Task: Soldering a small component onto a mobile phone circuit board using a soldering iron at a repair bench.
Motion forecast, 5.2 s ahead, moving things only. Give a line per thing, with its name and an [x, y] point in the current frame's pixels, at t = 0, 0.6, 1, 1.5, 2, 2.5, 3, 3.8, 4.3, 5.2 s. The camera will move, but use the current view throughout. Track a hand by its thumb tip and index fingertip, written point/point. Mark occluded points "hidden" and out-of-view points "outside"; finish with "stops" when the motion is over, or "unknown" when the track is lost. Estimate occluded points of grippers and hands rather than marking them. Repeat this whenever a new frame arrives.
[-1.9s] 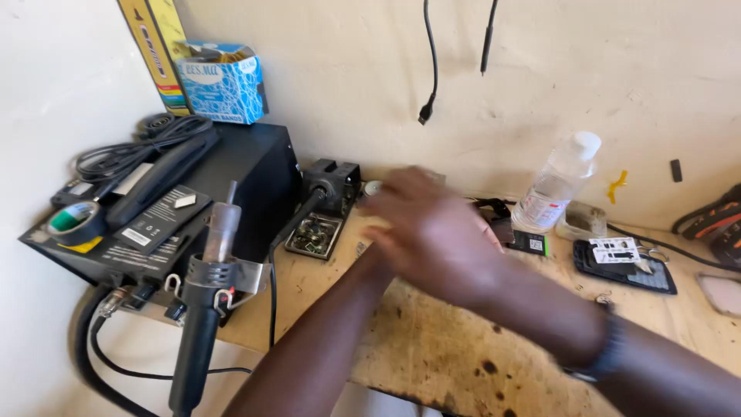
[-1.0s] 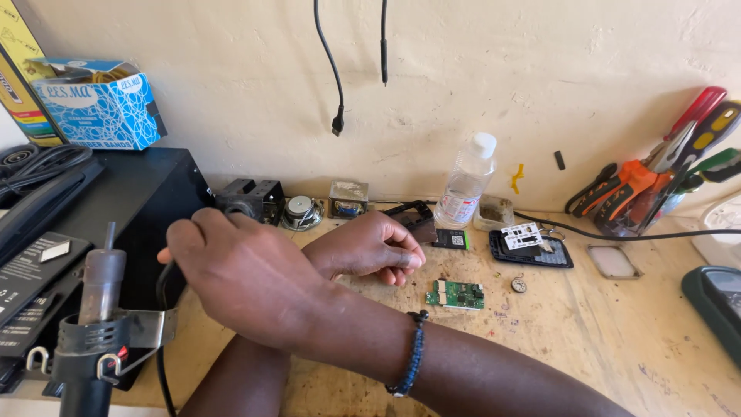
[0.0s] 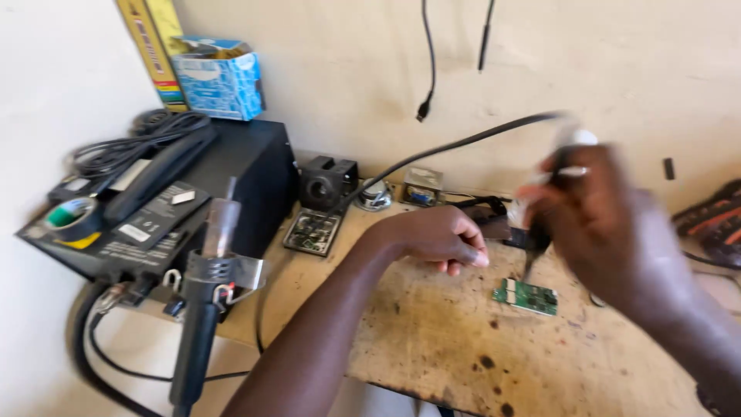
black soldering iron: [549, 208] [588, 203] [594, 222] [612, 244] [605, 245] [608, 249] [612, 252] [605, 259] [598, 264] [602, 241]
left hand: [485, 263]/[479, 268] [483, 270]/[475, 275] [491, 279]/[480, 285] [492, 292]/[478, 294] [489, 289]/[475, 289] [489, 288]/[476, 286] [491, 282]/[483, 280] [478, 288]/[486, 292] [476, 280]/[480, 287] [474, 287]/[472, 285]
right hand: [528, 190]/[552, 173] [614, 172]/[628, 163] [605, 207]/[624, 204] [572, 243]/[619, 221] [573, 246]/[596, 236] [572, 250]/[601, 243] [579, 250]/[607, 245] [566, 263]/[592, 257] [563, 268]/[588, 261] [587, 223]/[606, 231]

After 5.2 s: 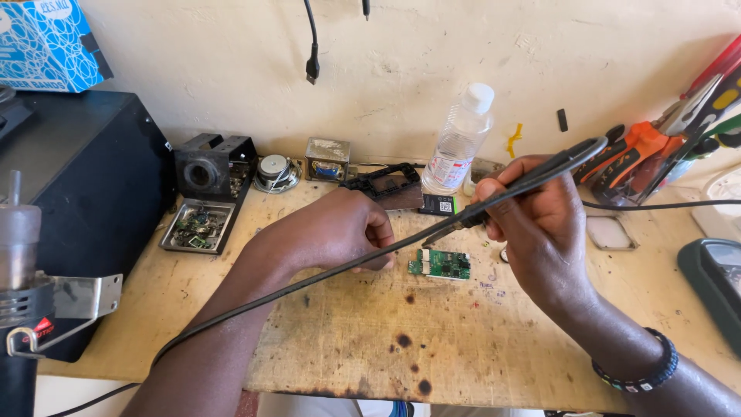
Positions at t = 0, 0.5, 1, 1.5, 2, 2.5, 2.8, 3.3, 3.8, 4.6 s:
black soldering iron: [496, 203] [491, 207] [486, 210] [487, 211] [486, 211] [485, 214] [482, 217] [482, 217] [478, 221] [485, 217]
right hand: [484, 184]/[503, 191] [477, 191]/[497, 189] [464, 210]/[484, 201] [461, 212]/[483, 204] [461, 211]/[483, 207] [459, 214]/[480, 211] [458, 218]/[477, 211] [455, 217]/[474, 211] [452, 221]/[471, 215] [460, 217]/[480, 212]

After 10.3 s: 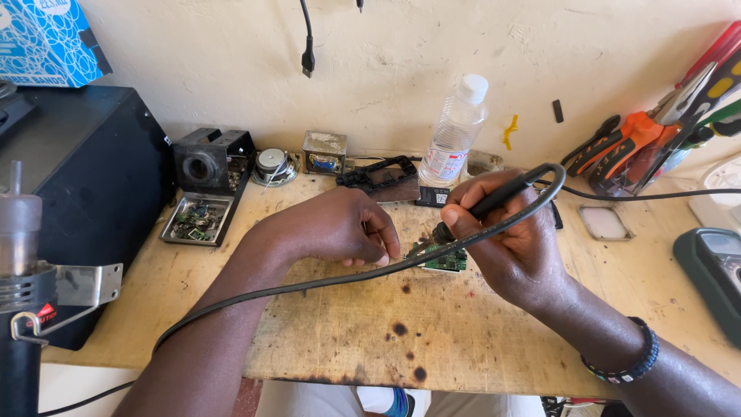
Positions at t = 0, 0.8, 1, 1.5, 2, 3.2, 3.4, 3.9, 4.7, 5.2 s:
black soldering iron: [476, 211] [470, 213] [471, 214] [471, 213] [480, 211] [482, 82] [266, 122] [171, 176] [181, 182] [181, 182]
green phone circuit board: [440, 259] [440, 259] [440, 259] [440, 259] [440, 259] [440, 259] [440, 259] [433, 256] [424, 250] [425, 199]
tiny component with thin wire leads: hidden hidden hidden hidden hidden [384, 258] hidden hidden hidden [399, 154]
left hand: [376, 253]/[395, 262] [375, 252]/[395, 263] [376, 253]/[395, 263] [376, 253]/[395, 263] [377, 254]/[393, 263] [427, 203]/[412, 213] [419, 189]/[404, 199] [399, 195]/[388, 191] [393, 131]/[393, 143] [391, 124]/[410, 145]
right hand: [450, 209]/[470, 207] [445, 212]/[466, 205] [445, 212]/[461, 215] [446, 214]/[465, 208] [455, 214]/[476, 205] [431, 81]/[447, 68] [208, 139]/[224, 129] [168, 181]/[152, 167] [412, 265]/[414, 240] [427, 177]/[410, 179]

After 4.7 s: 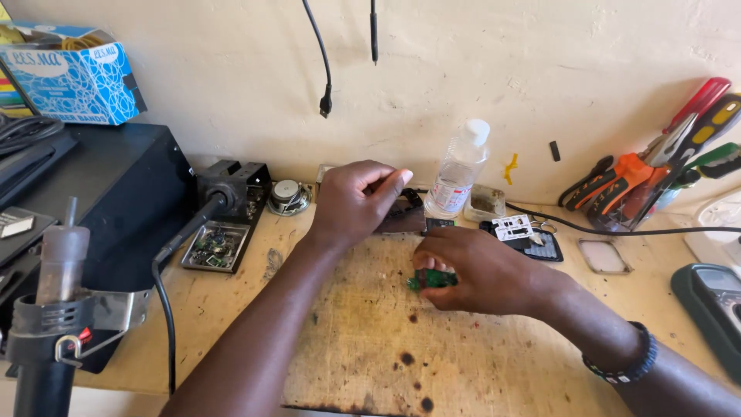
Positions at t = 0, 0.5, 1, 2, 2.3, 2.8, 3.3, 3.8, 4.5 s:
black soldering iron: [206, 213] [206, 213] [206, 213] [206, 213] [206, 213] [206, 213] [206, 213] [206, 213] [170, 215]
green phone circuit board: [434, 279] [436, 233] [435, 223] [428, 228] [427, 228] [430, 233] [431, 257] [433, 279] [433, 279]
tiny component with thin wire leads: hidden [411, 188] [422, 174] [417, 177] [417, 177] [412, 190] hidden hidden hidden
left hand: [406, 169]/[406, 179] [404, 163]/[421, 180] [435, 191]/[433, 177] [425, 181]/[424, 180] [425, 180]/[424, 178] [393, 143]/[401, 158] [385, 159]/[388, 172] [406, 213]/[406, 213] [404, 185]/[381, 207]
right hand: [423, 293]/[425, 269] [438, 211]/[422, 212] [445, 204]/[425, 200] [439, 210]/[417, 206] [439, 211]/[417, 208] [438, 220]/[422, 214] [418, 274]/[413, 265] [395, 235]/[386, 219] [167, 224]/[164, 214]

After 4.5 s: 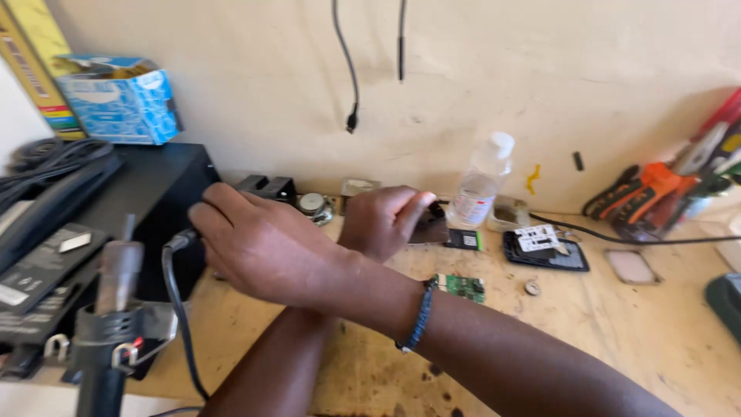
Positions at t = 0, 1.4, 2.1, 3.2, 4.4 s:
black soldering iron: [211, 228] [667, 183] [507, 209] [507, 215] [505, 208]
small round silver speaker: [533, 288] hidden [440, 230] [463, 238] [464, 233]
left hand: [429, 196]/[405, 218] [527, 274]/[510, 276] [433, 223]/[446, 220] [456, 236]/[461, 233] [455, 230]/[460, 230]
right hand: [209, 237]/[207, 228] [650, 168]/[684, 168] [484, 225]/[476, 212] [477, 228]/[476, 206] [476, 226]/[476, 202]

